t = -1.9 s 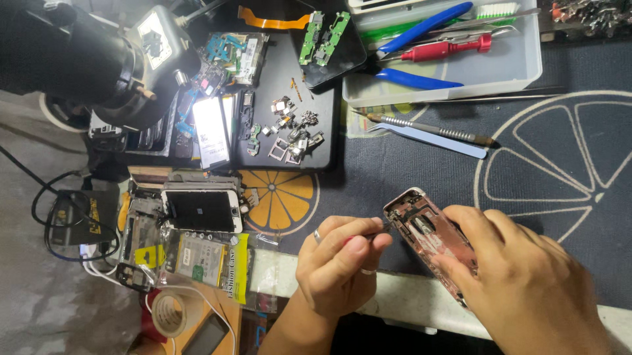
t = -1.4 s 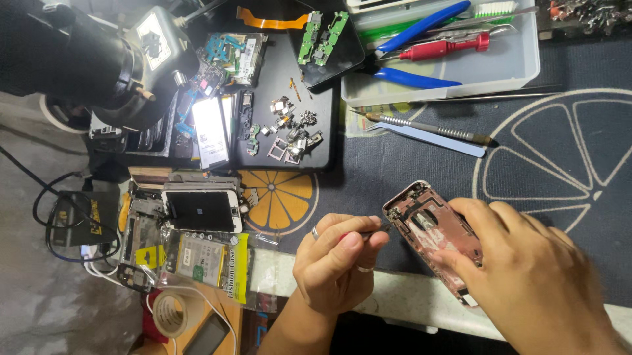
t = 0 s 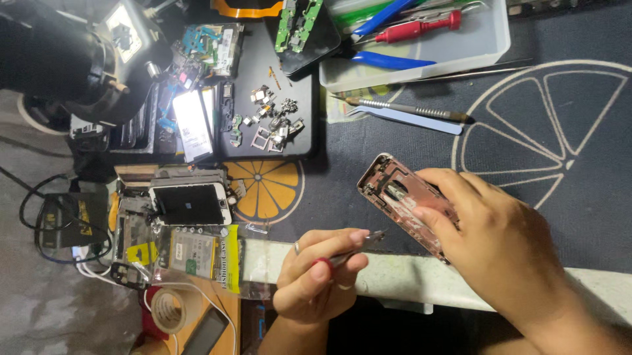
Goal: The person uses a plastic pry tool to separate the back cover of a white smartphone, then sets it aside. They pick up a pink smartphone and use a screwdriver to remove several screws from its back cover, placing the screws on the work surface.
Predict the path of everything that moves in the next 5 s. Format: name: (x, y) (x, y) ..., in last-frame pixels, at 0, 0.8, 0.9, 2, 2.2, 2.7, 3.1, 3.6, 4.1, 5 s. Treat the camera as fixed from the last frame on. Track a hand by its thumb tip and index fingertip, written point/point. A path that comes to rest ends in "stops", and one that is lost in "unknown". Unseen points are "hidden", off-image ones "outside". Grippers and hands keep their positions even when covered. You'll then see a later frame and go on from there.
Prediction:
pink smartphone housing: (413, 207) (412, 215) (412, 217) (403, 221) (400, 220) (392, 219) (403, 221) (405, 220) (395, 217) (410, 220)
silver screwdriver with red cap: (346, 255) (364, 253) (364, 254) (360, 249) (361, 248) (365, 229) (379, 220) (382, 220) (374, 219) (393, 227)
left hand: (362, 260)/(321, 261) (381, 251)/(356, 258) (382, 250)/(354, 257) (379, 252)/(345, 251) (379, 251)/(346, 250) (393, 229)/(364, 224) (385, 230)/(388, 215) (387, 231)/(396, 218) (391, 221)/(376, 213) (405, 242)/(403, 230)
right hand: (423, 211)/(426, 183) (416, 217)/(413, 198) (415, 218)/(412, 199) (424, 249)/(408, 197) (422, 251)/(406, 198) (424, 246)/(402, 205) (424, 238)/(409, 218) (414, 238)/(408, 218) (421, 243)/(406, 216) (417, 243)/(410, 216)

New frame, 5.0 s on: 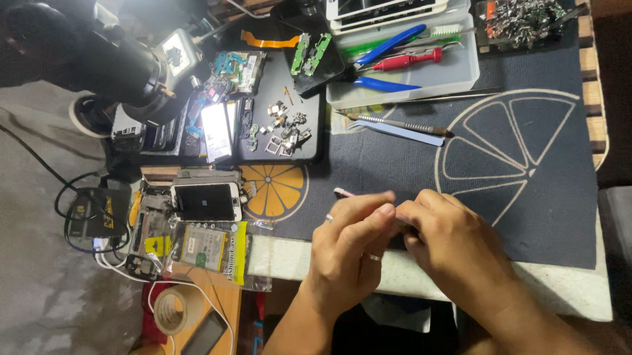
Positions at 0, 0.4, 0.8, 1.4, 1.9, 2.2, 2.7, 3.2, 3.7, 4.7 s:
pink smartphone housing: (397, 218) (397, 212) (393, 213) (394, 210) (393, 204) (394, 208) (392, 204) (390, 204) (397, 200) (395, 209)
silver screwdriver with red cap: (380, 211) (387, 214) (376, 206) (373, 202) (371, 204) (372, 202) (371, 200) (366, 202) (336, 197) (345, 199)
left hand: (390, 226)/(387, 209) (387, 225)/(387, 210) (385, 220)/(377, 205) (384, 217)/(375, 198) (381, 219)/(373, 203) (383, 219)/(375, 201) (383, 215)/(375, 199) (382, 215)/(367, 199) (345, 204)/(304, 183) (340, 200)/(305, 180)
right hand: (402, 237)/(396, 215) (405, 236)/(399, 211) (403, 231)/(399, 208) (408, 233)/(401, 205) (412, 227)/(398, 201) (406, 227)/(392, 197) (408, 222)/(393, 197) (410, 222)/(394, 197) (414, 213)/(403, 176) (405, 213)/(404, 207)

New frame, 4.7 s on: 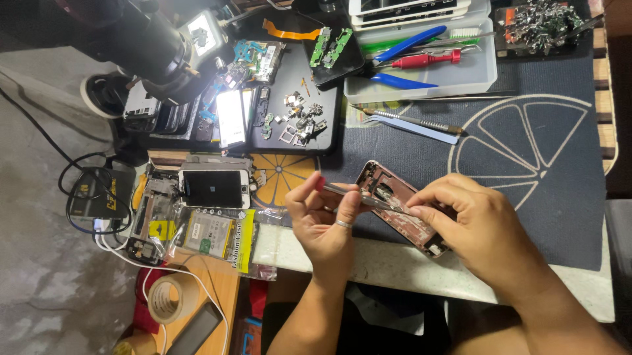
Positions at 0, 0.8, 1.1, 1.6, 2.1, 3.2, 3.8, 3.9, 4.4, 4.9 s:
pink smartphone housing: (407, 208) (403, 188) (402, 189) (399, 192) (398, 193) (398, 198) (398, 197) (398, 197) (393, 190) (390, 186)
silver screwdriver with red cap: (357, 196) (347, 215) (357, 214) (367, 214) (369, 213) hidden hidden hidden hidden hidden
left hand: (353, 197)/(318, 175) (356, 220)/(315, 207) (369, 219)/(334, 211) (377, 219)/(347, 211) (379, 219)/(350, 211) (397, 207)/(389, 193) (400, 207)/(390, 193) (400, 207)/(393, 192) (402, 215)/(413, 190) (407, 210)/(421, 189)
right hand: (416, 213)/(415, 207) (423, 204)/(412, 180) (423, 203)/(411, 179) (416, 212)/(403, 186) (420, 216)/(403, 188) (418, 221)/(401, 193) (418, 221)/(399, 193) (418, 222)/(399, 193) (411, 211)/(424, 187) (410, 213)/(428, 179)

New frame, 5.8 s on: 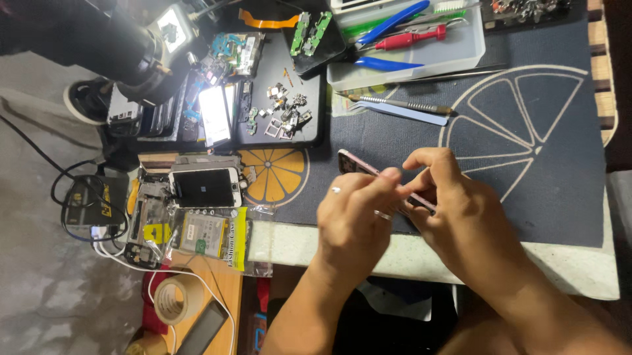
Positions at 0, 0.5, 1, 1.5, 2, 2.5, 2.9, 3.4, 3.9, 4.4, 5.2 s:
silver screwdriver with red cap: hidden hidden hidden hidden hidden hidden hidden (386, 179) (376, 186) (353, 188) (329, 184)
left hand: (400, 187)/(393, 170) (391, 198)/(400, 170) (394, 198)/(399, 176) (401, 196)/(398, 177) (402, 197)/(399, 174) (400, 194)/(396, 170) (399, 196)/(389, 172) (400, 195)/(386, 171) (394, 186)/(375, 173) (373, 188)/(334, 179) (316, 175)/(289, 166)
right hand: (403, 202)/(416, 165) (403, 202)/(417, 170) (406, 203)/(417, 164) (406, 204)/(413, 160) (404, 203)/(414, 158) (405, 203)/(412, 159) (403, 202)/(409, 158) (405, 199)/(410, 157) (402, 205)/(407, 161) (410, 201)/(409, 158) (401, 211)/(398, 186)

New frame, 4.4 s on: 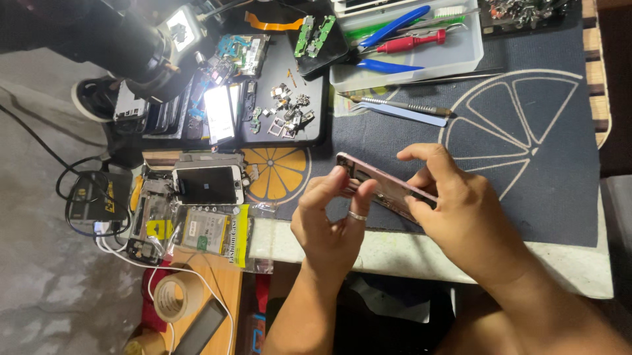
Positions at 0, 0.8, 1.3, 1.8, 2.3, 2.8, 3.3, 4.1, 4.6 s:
pink smartphone housing: (388, 189) (395, 188) (395, 185) (394, 185) (395, 184) (405, 190) stops
silver screwdriver with red cap: (352, 184) (327, 182) (329, 180) (329, 180) (327, 178) (322, 189) (337, 198) (341, 201) (344, 203)
left hand: (370, 185)/(334, 175) (315, 173)/(289, 164) (312, 172)/(287, 162) (313, 172)/(289, 162) (329, 175)/(301, 160) (322, 189)/(289, 177) (338, 202)/(303, 183) stops
right hand: (406, 199)/(405, 156) (397, 208)/(395, 184) (389, 206)/(393, 195) (388, 203)/(391, 193) (380, 206)/(388, 195) (430, 171)/(431, 165) (440, 159)/(441, 145) (442, 162)/(444, 128) (443, 161)/(450, 130)

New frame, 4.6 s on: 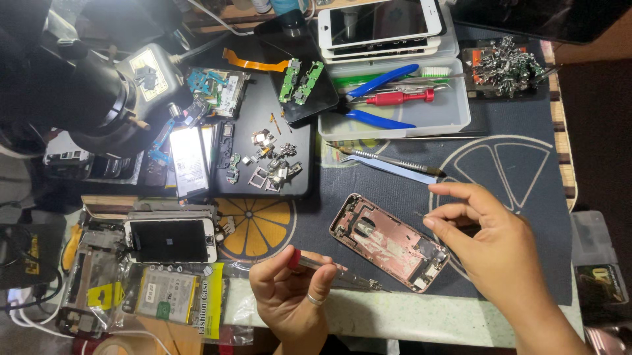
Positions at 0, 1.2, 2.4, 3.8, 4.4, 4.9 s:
silver screwdriver with red cap: (333, 270) (332, 271) (302, 276) (299, 276) (308, 274) (306, 274)
tiny metal bracket: (419, 214) hidden (321, 193) stops
left hand: (329, 273)/(291, 252) (343, 277)/(301, 255) (313, 276)/(273, 279) (310, 278)/(271, 288) (319, 278)/(285, 288) (317, 276)/(282, 283)
right hand: (430, 222)/(434, 190) (334, 196)/(335, 184) (391, 267)/(399, 236) (397, 265)/(398, 223) (356, 270)/(361, 260) (356, 271)/(361, 261)

